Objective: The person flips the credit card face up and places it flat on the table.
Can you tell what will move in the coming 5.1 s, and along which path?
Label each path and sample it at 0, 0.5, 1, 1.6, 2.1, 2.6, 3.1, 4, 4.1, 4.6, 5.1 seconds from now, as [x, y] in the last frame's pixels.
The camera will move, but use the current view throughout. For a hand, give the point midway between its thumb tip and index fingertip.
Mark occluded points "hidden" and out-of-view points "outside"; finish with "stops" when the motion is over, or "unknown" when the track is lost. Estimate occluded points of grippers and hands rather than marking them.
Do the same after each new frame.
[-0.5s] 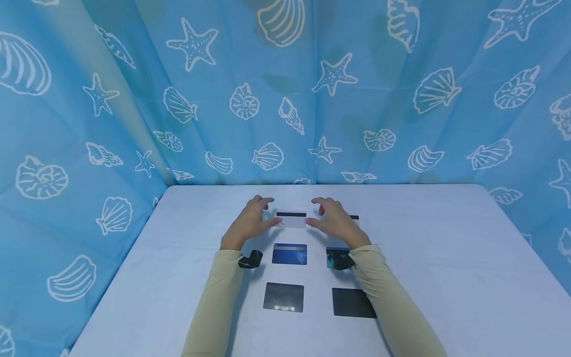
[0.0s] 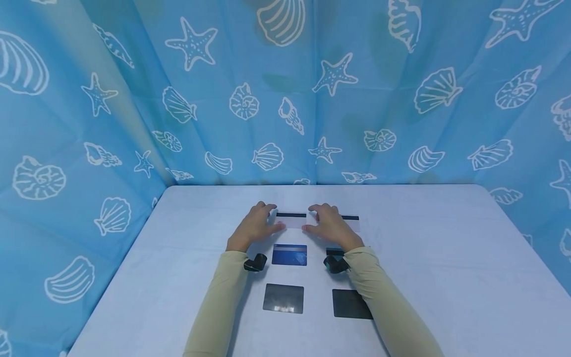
left hand: [285, 215] [284, 218] [285, 219] [284, 221] [284, 221] [284, 221] [284, 220] [296, 218] [297, 218] [300, 218] [303, 218]

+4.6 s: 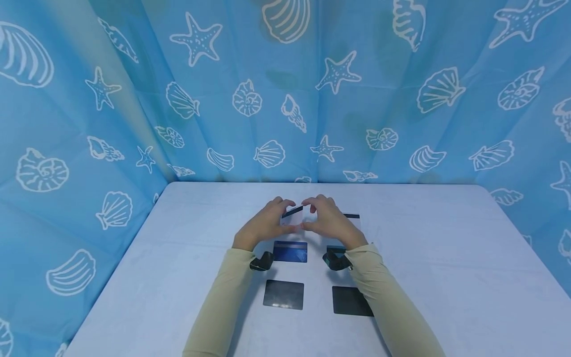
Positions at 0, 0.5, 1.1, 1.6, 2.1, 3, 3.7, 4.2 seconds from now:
left hand: [301, 216] [304, 215] [304, 216] [302, 214] [302, 214] [304, 214] [299, 209] [295, 206]
right hand: [305, 213] [303, 214] [303, 215] [303, 219] [302, 222] [299, 225] [303, 220] [306, 218]

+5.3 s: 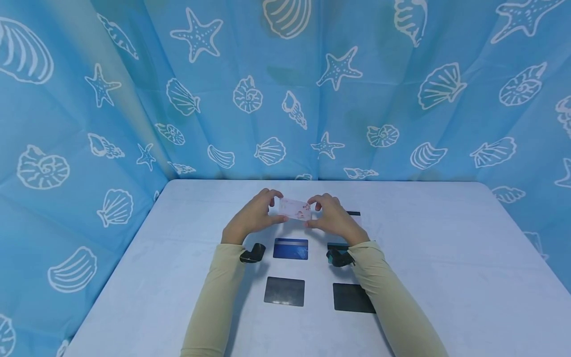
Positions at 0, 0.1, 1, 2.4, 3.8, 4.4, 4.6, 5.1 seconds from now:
pale pink credit card: [295, 209] [295, 209] [294, 211] [294, 219] stops
left hand: [290, 207] [290, 207] [288, 209] [288, 217] [288, 219] [288, 219] [288, 218] [292, 206]
right hand: [309, 212] [309, 212] [309, 213] [308, 219] [309, 220] [309, 220] [309, 220] [315, 202]

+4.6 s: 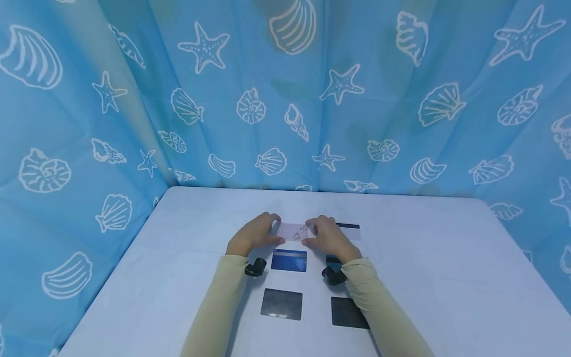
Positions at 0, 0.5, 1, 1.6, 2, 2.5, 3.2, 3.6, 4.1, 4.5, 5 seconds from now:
left hand: [287, 228] [292, 216] [308, 211] [323, 218] [328, 219] [335, 225] stops
right hand: [308, 230] [314, 212] [337, 205] [351, 211] [355, 216] [357, 226] [356, 230] stops

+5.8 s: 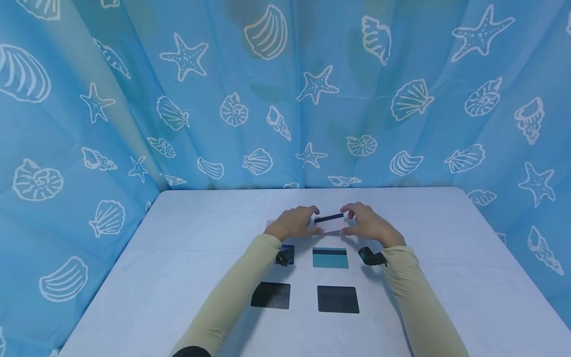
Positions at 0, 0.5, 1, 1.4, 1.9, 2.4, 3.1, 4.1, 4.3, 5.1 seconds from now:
pale pink credit card: [329, 223] [329, 221] [329, 220] [330, 220] [330, 219] [332, 219] [338, 218] [332, 212] [332, 213] [331, 217]
left hand: [324, 221] [329, 219] [335, 219] [337, 218] [338, 217] [338, 214] [339, 215] [330, 208] [328, 208] [321, 216]
right hand: [343, 220] [341, 217] [339, 216] [338, 217] [338, 216] [338, 220] [334, 227] [341, 220] stops

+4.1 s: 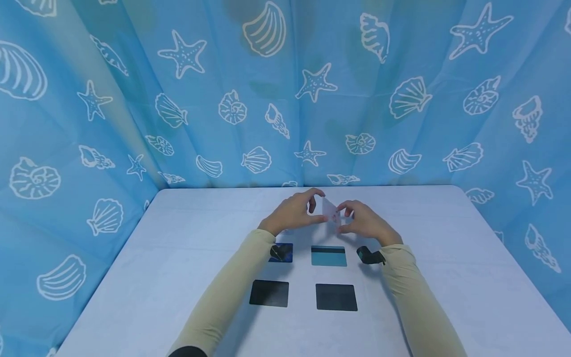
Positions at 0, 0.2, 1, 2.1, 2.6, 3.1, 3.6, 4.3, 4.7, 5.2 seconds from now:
pale pink credit card: [331, 210] [331, 211] [329, 216] [328, 220] [327, 222] stops
left hand: [329, 206] [327, 207] [319, 214] [319, 220] [317, 222] stops

